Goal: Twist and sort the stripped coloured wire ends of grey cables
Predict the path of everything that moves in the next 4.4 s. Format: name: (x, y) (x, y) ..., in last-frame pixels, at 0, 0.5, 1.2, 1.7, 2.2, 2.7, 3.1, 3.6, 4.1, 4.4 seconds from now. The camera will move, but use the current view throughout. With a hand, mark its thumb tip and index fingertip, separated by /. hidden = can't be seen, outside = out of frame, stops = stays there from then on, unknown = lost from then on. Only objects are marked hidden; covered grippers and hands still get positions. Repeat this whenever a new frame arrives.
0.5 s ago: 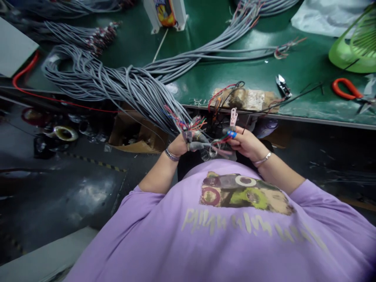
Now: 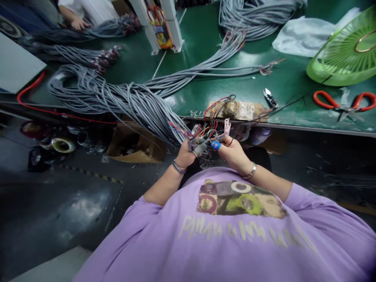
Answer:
large bundle of grey cables with stripped coloured ends: (136, 105) (130, 103) (128, 104) (127, 105) (129, 104) (126, 104) stops
left hand: (207, 147)/(204, 147) (198, 139)/(198, 143) (202, 151)/(199, 148) (185, 138)/(186, 139) (190, 150)/(192, 150) (177, 147)/(181, 147) (176, 145)/(179, 148) (181, 145)/(183, 145) stops
right hand: (211, 144)/(215, 144) (210, 157)/(205, 158) (200, 149)/(206, 148) (208, 164)/(213, 168) (204, 154)/(200, 140) (192, 138)/(201, 144) (200, 146)/(201, 154) (192, 147)/(201, 156) (192, 145)/(197, 156) (192, 146)/(197, 156)

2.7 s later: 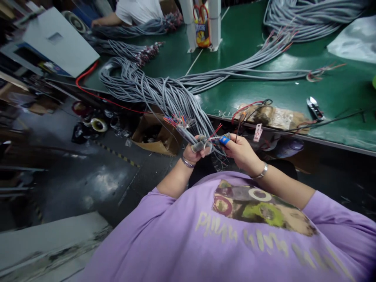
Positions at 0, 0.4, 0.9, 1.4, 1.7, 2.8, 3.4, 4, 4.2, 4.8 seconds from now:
left hand: (202, 144)/(204, 145) (201, 142)/(202, 145) (206, 142)/(205, 143) (206, 141)/(205, 146) (206, 142)/(205, 145) (206, 136)/(206, 139) (215, 149)/(214, 149) (216, 150)/(215, 151) (216, 150)/(215, 151) (211, 159)/(211, 160)
right hand: (219, 137)/(225, 145) (225, 147)/(223, 155) (217, 147)/(223, 157) (218, 145)/(218, 156) (218, 145)/(219, 156) (221, 175)/(228, 177) (224, 153)/(227, 144) (222, 157)/(223, 146) (220, 156)/(223, 146) (223, 152)/(222, 148)

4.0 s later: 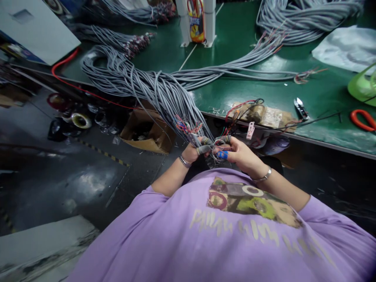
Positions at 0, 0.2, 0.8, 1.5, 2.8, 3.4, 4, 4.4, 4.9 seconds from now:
left hand: (211, 147)/(209, 148) (211, 148)/(209, 149) (206, 157)/(205, 157) (204, 156)/(204, 155) (211, 145)/(209, 145) (213, 141)/(211, 141) (203, 149)/(204, 150) (215, 160)/(211, 160) (216, 164)/(213, 160)
right hand: (217, 154)/(218, 143) (215, 153)/(218, 143) (218, 149)/(217, 146) (213, 140)/(214, 136) (226, 155)/(227, 146) (215, 176)/(212, 179) (211, 150)/(208, 142) (217, 148)/(222, 151) (234, 150)/(238, 152)

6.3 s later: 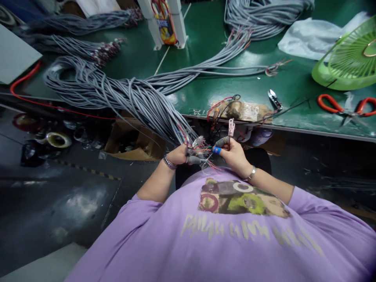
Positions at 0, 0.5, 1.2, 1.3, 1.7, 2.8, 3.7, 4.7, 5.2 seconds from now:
left hand: (201, 162)/(199, 161) (215, 142)/(213, 142) (227, 136)/(221, 138) (228, 137)/(221, 139) (228, 141)/(220, 143) (218, 145)/(214, 145) (228, 140)/(219, 144) (214, 154)/(209, 158) (216, 159)/(212, 154)
right hand: (212, 149)/(218, 145) (239, 123)/(233, 138) (235, 113)/(228, 128) (233, 114)/(228, 128) (234, 113)/(229, 129) (238, 117)/(232, 133) (238, 113)/(225, 129) (229, 145)/(227, 145) (249, 136)/(241, 136)

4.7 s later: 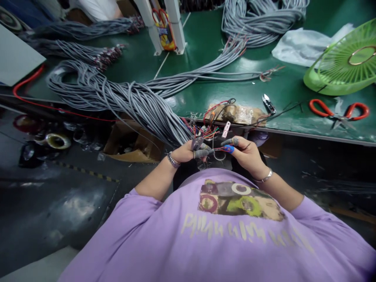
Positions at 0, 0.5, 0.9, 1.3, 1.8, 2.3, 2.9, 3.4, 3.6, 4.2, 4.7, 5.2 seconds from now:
right hand: (224, 147)/(222, 147) (243, 138)/(236, 138) (232, 134)/(230, 143) (218, 141)/(221, 149) (223, 140)/(231, 148) (211, 150)/(206, 139) (232, 136)/(235, 144) (227, 119)/(230, 133) (225, 120)/(232, 131) (236, 118)/(231, 136) (235, 125)/(231, 138) (226, 142)/(228, 141)

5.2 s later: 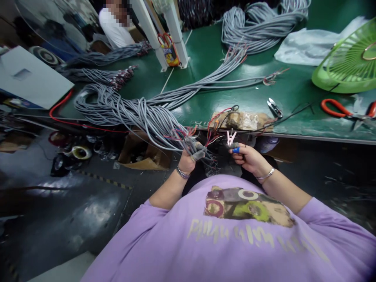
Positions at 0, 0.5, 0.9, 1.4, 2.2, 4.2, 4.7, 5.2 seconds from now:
left hand: (205, 153)/(202, 149) (224, 154)/(220, 150) (228, 154)/(225, 148) (226, 151)/(221, 148) (227, 153)/(224, 148) (203, 150)/(205, 150) unknown
right hand: (232, 149)/(234, 148) (234, 126)/(234, 141) (232, 123)/(234, 139) stops

